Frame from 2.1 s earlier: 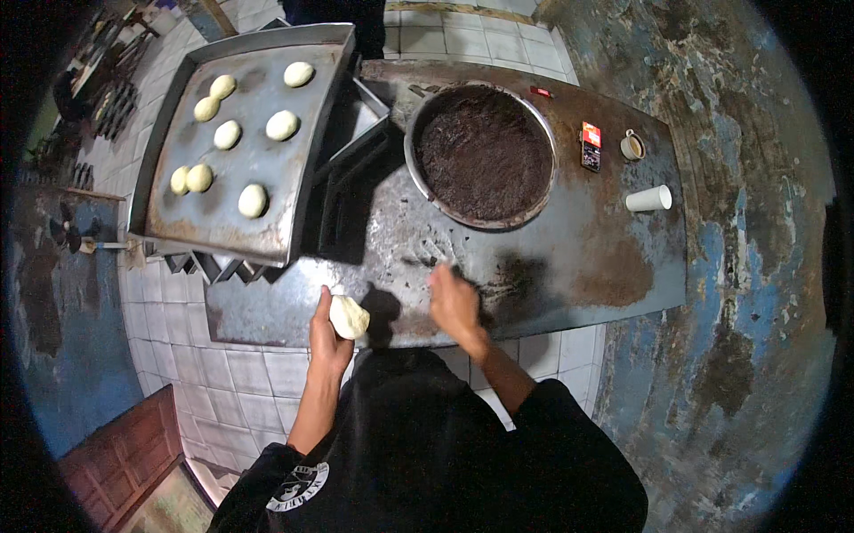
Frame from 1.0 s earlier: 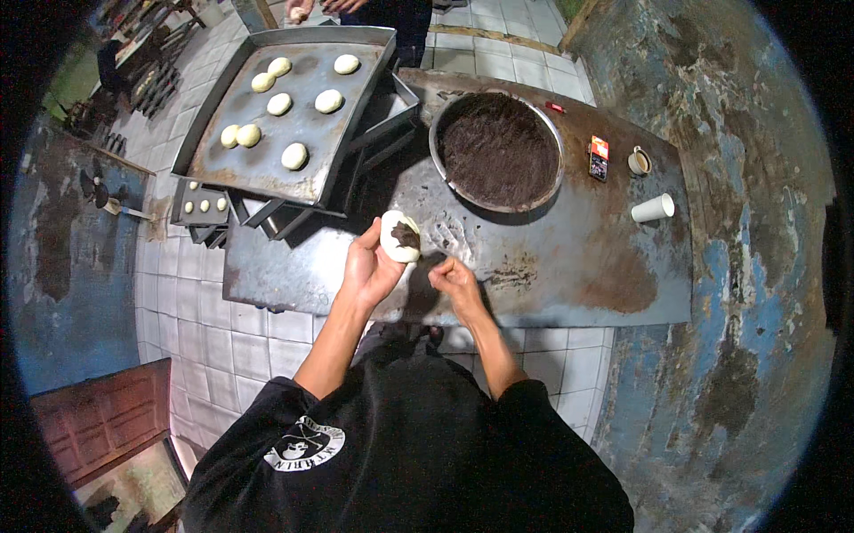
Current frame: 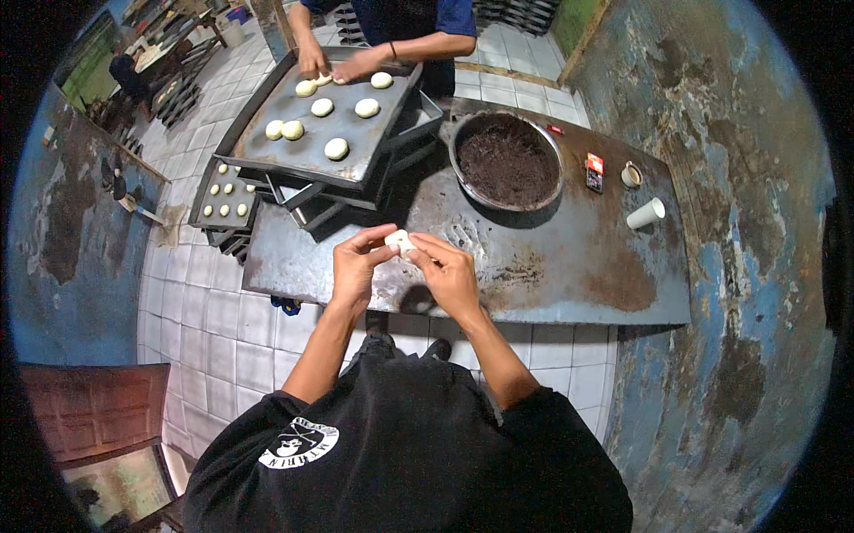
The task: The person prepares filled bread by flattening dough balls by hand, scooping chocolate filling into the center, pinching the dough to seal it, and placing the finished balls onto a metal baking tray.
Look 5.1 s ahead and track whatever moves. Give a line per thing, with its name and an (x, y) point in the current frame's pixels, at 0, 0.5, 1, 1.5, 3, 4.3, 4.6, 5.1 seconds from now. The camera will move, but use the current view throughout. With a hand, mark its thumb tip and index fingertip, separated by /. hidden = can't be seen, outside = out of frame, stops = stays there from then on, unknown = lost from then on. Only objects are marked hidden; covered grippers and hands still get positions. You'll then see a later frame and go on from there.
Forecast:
metal spoon: hidden hidden hidden hidden hidden (401, 254) (415, 262) (428, 269)
pale dough ball: (400, 243) (397, 222) (431, 219) (426, 249) (300, 146) stops
pale dough ball: (292, 129) (292, 129) (292, 129) (292, 129) (292, 129) (424, 200) (436, 278) (393, 272)
left hand: (397, 253)/(393, 227) (385, 216)/(392, 196) (417, 216)/(437, 206) (415, 237)/(428, 238) (204, 233)/(208, 227) (404, 196)/(407, 193) (429, 266)/(441, 263) (391, 247)/(397, 253)
right hand: (410, 260)/(412, 234) (397, 218)/(403, 207) (433, 223)/(436, 217) (442, 249)/(445, 238) (312, 138)/(306, 124) (426, 170)/(415, 187) (449, 250)/(434, 264) (437, 273)/(439, 265)

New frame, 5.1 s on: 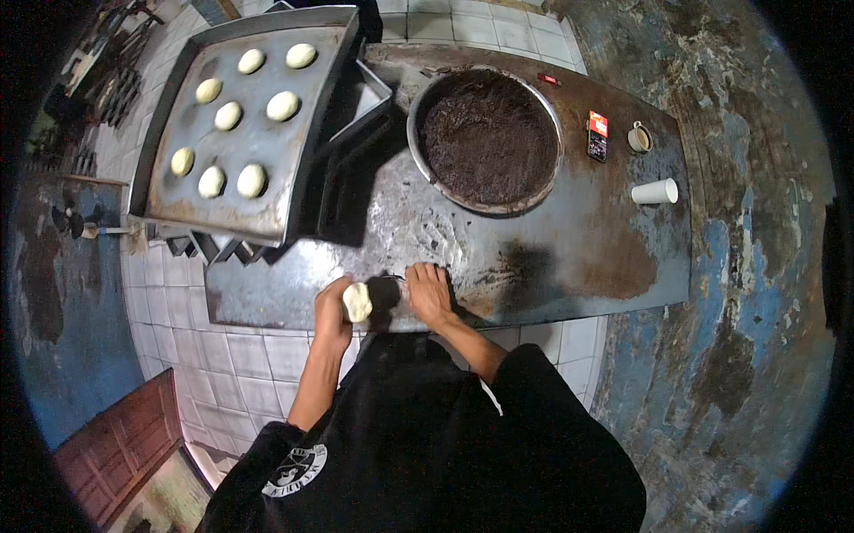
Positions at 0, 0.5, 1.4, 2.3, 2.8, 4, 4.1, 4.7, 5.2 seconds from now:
metal spoon: (398, 277) (457, 176) (411, 258) hidden hidden (410, 309) (410, 309) (410, 309) hidden
pale dough ball: (356, 302) (377, 229) (371, 282) (381, 333) (346, 330) (390, 391) (389, 392) (347, 361) (197, 302)
left hand: (348, 276)/(356, 281) (366, 219)/(376, 217) (326, 266)/(359, 262) (359, 326)/(367, 311) (333, 326)/(317, 303) (366, 383)/(379, 361) (365, 382)/(380, 361) (324, 333)/(348, 329) (176, 287)/(200, 283)
right hand: (409, 282)/(410, 274) (460, 182)/(462, 174) (417, 268)/(414, 268) (385, 366)/(376, 321) (366, 357)/(358, 341) (398, 403)/(401, 391) (396, 404)/(399, 393) (348, 360)/(347, 345) (206, 295)/(206, 261)

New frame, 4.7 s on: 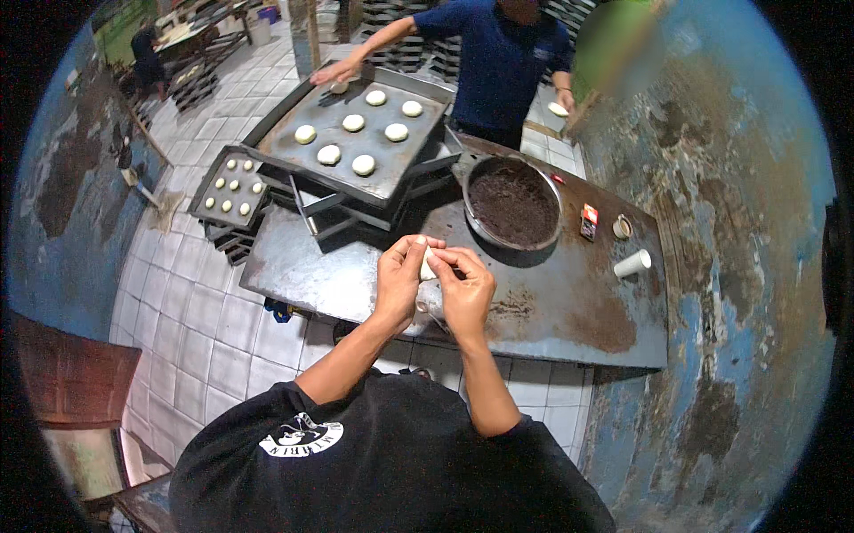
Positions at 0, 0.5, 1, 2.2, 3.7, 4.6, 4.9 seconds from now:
metal spoon: (431, 316) hidden hidden hidden (432, 319) (487, 229) (478, 230)
pale dough ball: (427, 263) (312, 204) (313, 99) (313, 110) stops
pale dough ball: (306, 135) (306, 135) (306, 135) (344, 180) (395, 263) (434, 246) (457, 244)
left hand: (419, 238)/(432, 243) (301, 184)/(323, 191) (224, 202)/(230, 195) (315, 171)/(321, 169) (384, 249)/(392, 249) (421, 226)/(432, 229) (443, 222)/(458, 222)
right hand: (426, 264)/(431, 250) (315, 206)/(323, 188) (312, 118)/(313, 102) (353, 162)/(342, 168) (427, 332)/(437, 333) (489, 237)/(494, 238) (480, 245)/(483, 248)

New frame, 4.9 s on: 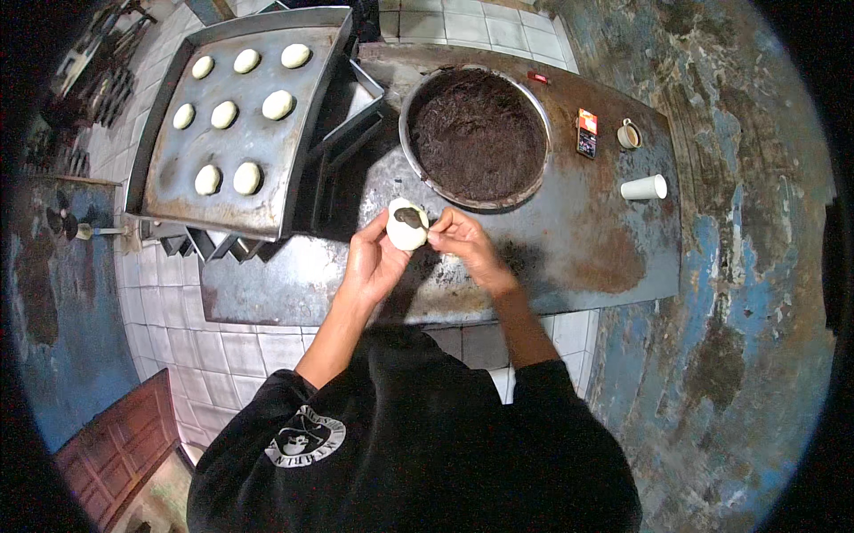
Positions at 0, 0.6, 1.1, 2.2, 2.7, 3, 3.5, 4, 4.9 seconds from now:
metal spoon: (423, 227) (409, 286) hidden hidden hidden hidden hidden hidden hidden
pale dough ball: (407, 224) (376, 291) (353, 312) (412, 348) (420, 349) (382, 332) (275, 287) (226, 209) (188, 124)
left hand: (377, 211)/(398, 204) (342, 285)/(369, 276) (331, 329)/(342, 297) (404, 358)/(404, 331) (412, 372)/(427, 345) (361, 336)/(378, 324) (245, 271)/(264, 273) (166, 251)/(188, 232) (153, 329)/(155, 322)
right hand: (433, 236)/(439, 236) (417, 293)/(417, 293) (371, 345)/(356, 302) (427, 385)/(436, 367) (431, 367)/(440, 349) (390, 356)/(391, 346) (266, 309)/(259, 291) (196, 265)/(197, 250) (181, 131)/(181, 111)

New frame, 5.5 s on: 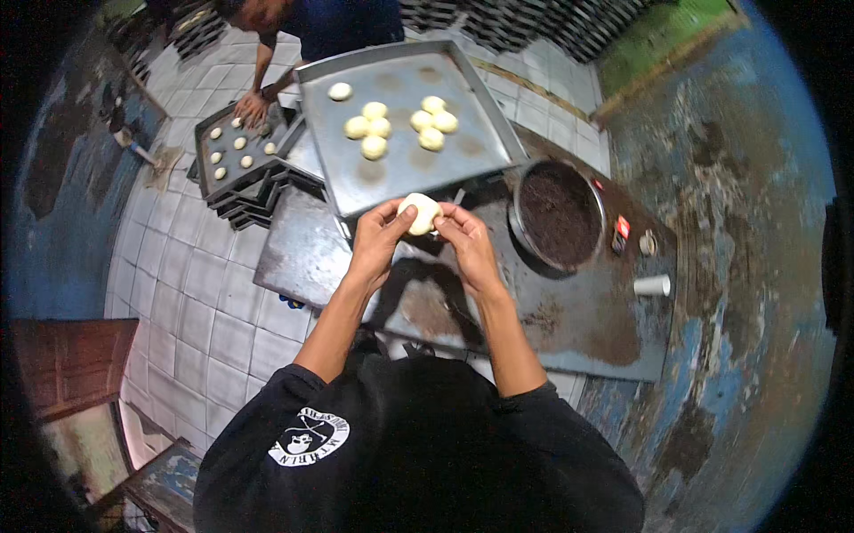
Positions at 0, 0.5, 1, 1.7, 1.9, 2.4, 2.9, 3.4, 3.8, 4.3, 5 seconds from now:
metal spoon: hidden (468, 318) (462, 313) (520, 239) (527, 234) (516, 305) hidden hidden hidden hidden hidden
pale dough ball: (419, 213) (445, 343) (426, 301) (469, 243) (477, 244) (485, 273) (440, 304) (434, 298) (408, 279) (427, 272) (498, 315)
left hand: (412, 210)/(415, 205) (449, 333)/(458, 331) (415, 291)/(426, 287) (460, 220)/(470, 223) (473, 221)/(484, 224) (479, 255)/(497, 256) (424, 295)/(454, 299) (430, 325)/(438, 287) (390, 292)/(414, 271) (416, 271)/(430, 267) (515, 327)/(529, 327)
right hand: (441, 214)/(432, 210) (478, 320)/(457, 330) (468, 318)/(474, 316) (521, 232)/(525, 233) (533, 242)/(534, 247) (513, 314)/(513, 321) (470, 305)/(459, 294) (451, 323)/(457, 297) (418, 301)/(423, 286) (435, 306)/(444, 287) (526, 343)/(535, 333)

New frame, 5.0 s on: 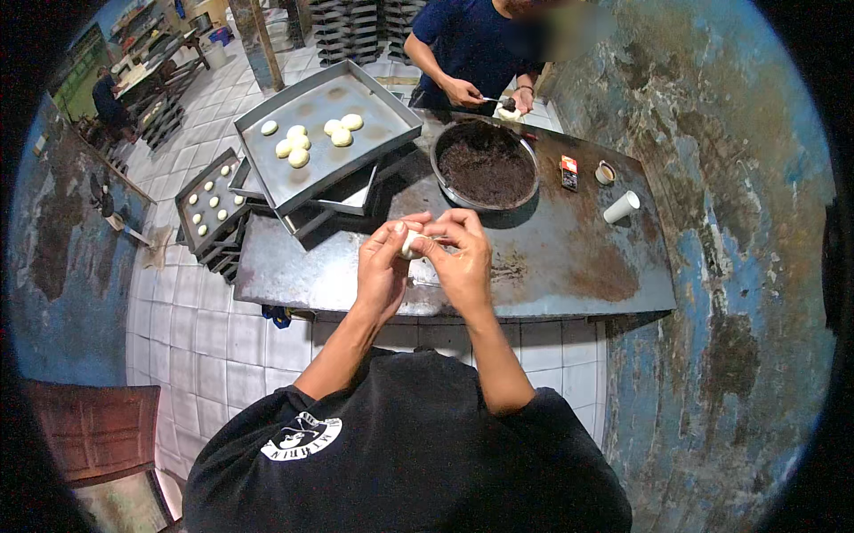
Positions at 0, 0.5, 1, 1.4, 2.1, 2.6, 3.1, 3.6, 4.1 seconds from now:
metal spoon: hidden hidden hidden hidden hidden hidden (390, 248) (421, 242) (443, 239)
pale dough ball: (412, 244) (424, 248) (383, 241) (354, 212) (356, 103) stops
pale dough ball: (342, 137) (342, 137) (342, 137) (342, 137) (342, 137) (338, 140) (368, 177) (418, 270) (377, 250)
left hand: (397, 226)/(417, 227) (419, 234)/(430, 231) (362, 215)/(377, 220) (315, 168)/(339, 179) (221, 212)/(226, 210) (228, 196)/(233, 195) (367, 170)/(369, 169) (407, 247)/(423, 249) (362, 242)/(374, 239)
right hand: (419, 241)/(422, 228) (438, 257)/(441, 241) (380, 238)/(381, 228) (329, 193)/(336, 179) (356, 87)/(364, 88) (341, 128)/(345, 121) (379, 166)/(376, 173) (436, 244)/(423, 254) (451, 249)/(453, 251)

